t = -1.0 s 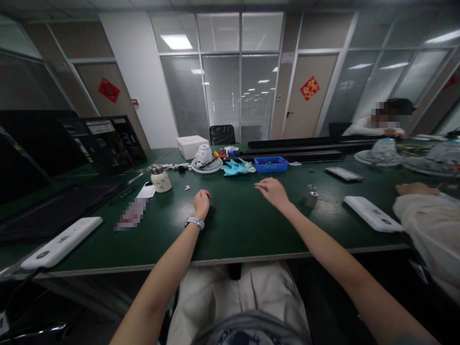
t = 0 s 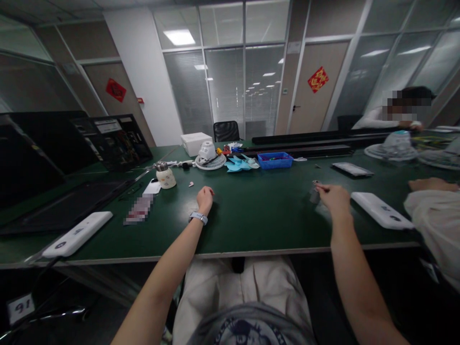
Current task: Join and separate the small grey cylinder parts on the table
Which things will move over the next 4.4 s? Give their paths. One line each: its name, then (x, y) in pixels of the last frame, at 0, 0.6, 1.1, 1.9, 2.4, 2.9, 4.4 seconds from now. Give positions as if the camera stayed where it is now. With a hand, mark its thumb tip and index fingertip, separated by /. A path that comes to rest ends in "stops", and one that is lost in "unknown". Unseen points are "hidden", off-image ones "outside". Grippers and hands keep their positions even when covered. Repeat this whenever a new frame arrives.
small grey metal cylinder: (314, 187) (314, 187) (300, 179) (235, 195) (236, 195) hidden (307, 183)
tiny dark metal insert: (316, 183) (316, 182) (300, 175) (233, 189) (222, 197) (222, 196) (312, 172)
left hand: (207, 190)/(213, 194) (208, 190)/(214, 194) (213, 190)/(219, 192) (231, 188)/(232, 189) (222, 196)/(221, 197) (220, 193)/(219, 193) (212, 189)/(213, 190)
right hand: (317, 188)/(317, 186) (311, 184)/(324, 174) (292, 182)/(299, 175) (230, 199)/(231, 188) (231, 199)/(233, 191) (290, 181)/(291, 180) (312, 173)/(313, 173)

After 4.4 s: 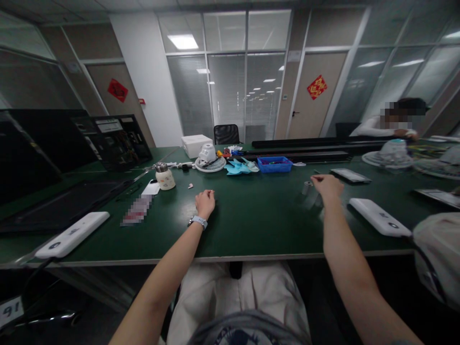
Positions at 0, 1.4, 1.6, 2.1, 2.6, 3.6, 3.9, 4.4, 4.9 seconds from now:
small grey metal cylinder: (313, 196) (316, 195) (258, 194) (242, 199) (240, 198) (303, 197) (319, 197) stops
tiny dark metal insert: (312, 177) (316, 190) (257, 189) (240, 194) (226, 200) (225, 200) (225, 200) (257, 181) (321, 184)
left hand: (212, 191)/(213, 193) (215, 192)/(214, 193) (226, 192)/(225, 190) (240, 194)/(240, 193) (226, 199)/(224, 199) (212, 194)/(218, 193) (208, 199)/(215, 198) stops
right hand: (312, 178)/(313, 178) (299, 200)/(301, 194) (254, 197)/(255, 188) (237, 205)/(234, 194) (235, 205)/(234, 194) (301, 184)/(314, 173) (229, 201)/(228, 193) (260, 185)/(256, 183) (323, 188)/(320, 183)

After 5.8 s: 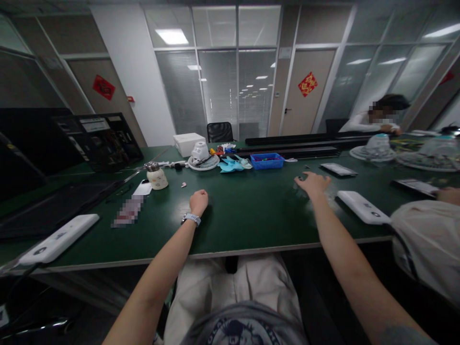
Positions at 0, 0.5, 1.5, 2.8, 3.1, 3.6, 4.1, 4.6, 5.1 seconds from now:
small grey metal cylinder: (299, 181) (258, 185) (231, 194) (298, 182) stops
small grey metal cylinder: (307, 191) (307, 191) (307, 191) (307, 191) (307, 191) (307, 191) (277, 190) (248, 190) (228, 196)
tiny dark metal insert: (286, 179) (256, 182) (216, 197) (213, 198) (236, 185) (299, 176) (274, 181) (247, 186) (226, 188)
left hand: (203, 196)/(208, 198) (212, 195)/(219, 192) (215, 196)/(212, 196) (197, 187)/(197, 189) (198, 187)/(198, 189) (199, 188)/(199, 191) (200, 189)/(200, 191) (219, 188)/(218, 187) (224, 187)/(224, 185)
right hand: (295, 179)/(304, 176) (251, 188)/(255, 184) (226, 198)/(228, 189) (211, 200)/(214, 195) (238, 185)/(238, 184) (300, 175)/(302, 176) unknown

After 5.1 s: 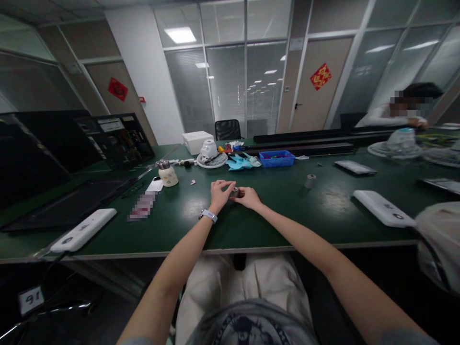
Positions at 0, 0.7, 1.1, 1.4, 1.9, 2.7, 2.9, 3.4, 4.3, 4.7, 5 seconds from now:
small grey metal cylinder: (310, 181) (310, 181) (310, 181) (310, 181) (310, 181) (310, 181) (310, 181) (310, 181) (237, 192) stops
small grey metal cylinder: (236, 194) (248, 191) (312, 186) (315, 187) (319, 189) stops
tiny dark metal insert: (234, 186) (223, 195) (223, 195) (223, 195) (222, 196) (319, 181) (320, 181) (289, 183) (235, 187) (229, 181) (225, 195)
left hand: (232, 184)/(232, 183) (218, 187)/(216, 187) (216, 186)/(215, 188) (214, 185)/(214, 188) (210, 184)/(211, 188) (210, 184)/(211, 189) (210, 184)/(211, 189) (211, 185)/(210, 189) (233, 189)/(233, 187) (227, 183)/(228, 183) (223, 195)/(221, 194)
right hand: (230, 200)/(232, 195) (242, 197)/(245, 189) (303, 186)/(307, 184) (312, 177)/(329, 172) (221, 196)/(223, 195) (321, 181)/(321, 181) (322, 180)/(322, 181) (311, 176)/(325, 172) (231, 197)/(232, 193) (230, 197)/(232, 191) (230, 197)/(232, 188)

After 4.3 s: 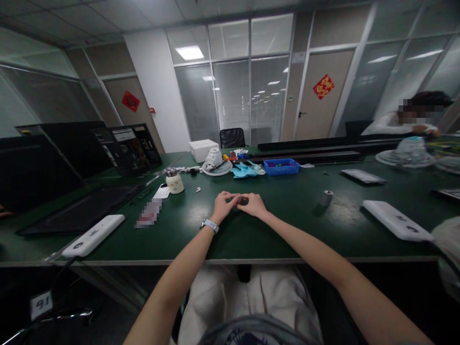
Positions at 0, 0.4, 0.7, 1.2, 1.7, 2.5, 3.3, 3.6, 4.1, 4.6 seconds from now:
small grey metal cylinder: (243, 200) (240, 201) (241, 200) (287, 188) (318, 190) stops
small grey metal cylinder: (326, 198) (326, 198) (326, 198) (326, 198) (326, 198) (326, 198) (326, 198) (326, 198) (286, 200) (245, 202)
tiny dark metal insert: (240, 196) (234, 189) (229, 203) (227, 204) (227, 204) (309, 177) (318, 183) (318, 184) (282, 191) (243, 198)
left hand: (238, 197)/(238, 195) (232, 191)/(233, 191) (228, 202)/(226, 202) (220, 193)/(218, 195) (206, 191)/(211, 194) (204, 192)/(211, 194) (204, 191)/(211, 195) (205, 192)/(211, 195) (211, 192)/(214, 195) (241, 199)/(241, 195)
right hand: (236, 205)/(237, 201) (235, 205)/(237, 199) (236, 205)/(237, 196) (284, 194)/(285, 190) (272, 187)/(273, 183) (308, 177)/(310, 177) (319, 183)/(322, 183) (318, 183)/(326, 184) unknown

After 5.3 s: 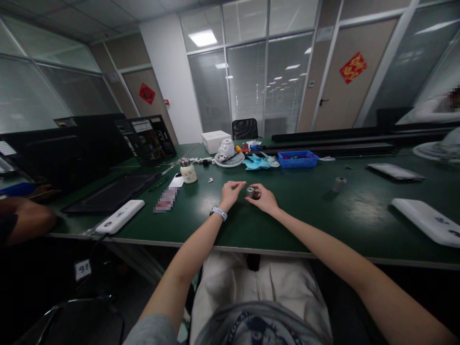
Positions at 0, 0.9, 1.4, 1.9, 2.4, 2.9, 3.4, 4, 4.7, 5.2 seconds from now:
small grey metal cylinder: (339, 185) (339, 185) (339, 185) (339, 185) (339, 185) (339, 185) (322, 181) (302, 176) (252, 191) (250, 194)
small grey metal cylinder: (252, 193) (331, 191) (345, 193) stops
tiny dark metal insert: (246, 183) (236, 195) (236, 195) (235, 196) (351, 177) (343, 181) hidden hidden (251, 187) (238, 189)
left hand: (244, 184)/(245, 184) (227, 185)/(231, 186) (224, 185)/(227, 185) (224, 186)/(228, 185) (223, 187)/(228, 188) (224, 186)/(229, 188) (225, 187)/(230, 189) (233, 186)/(237, 186) (249, 189)/(250, 189) (238, 188)/(238, 189)
right hand: (247, 199)/(250, 188) (320, 192)/(327, 186) (275, 188)/(277, 180) (237, 196)/(238, 196) (350, 177)/(353, 177) (346, 184)/(349, 184) (330, 179)/(346, 175) (294, 177)/(299, 175) (246, 197)/(246, 186) (244, 198)/(246, 189)

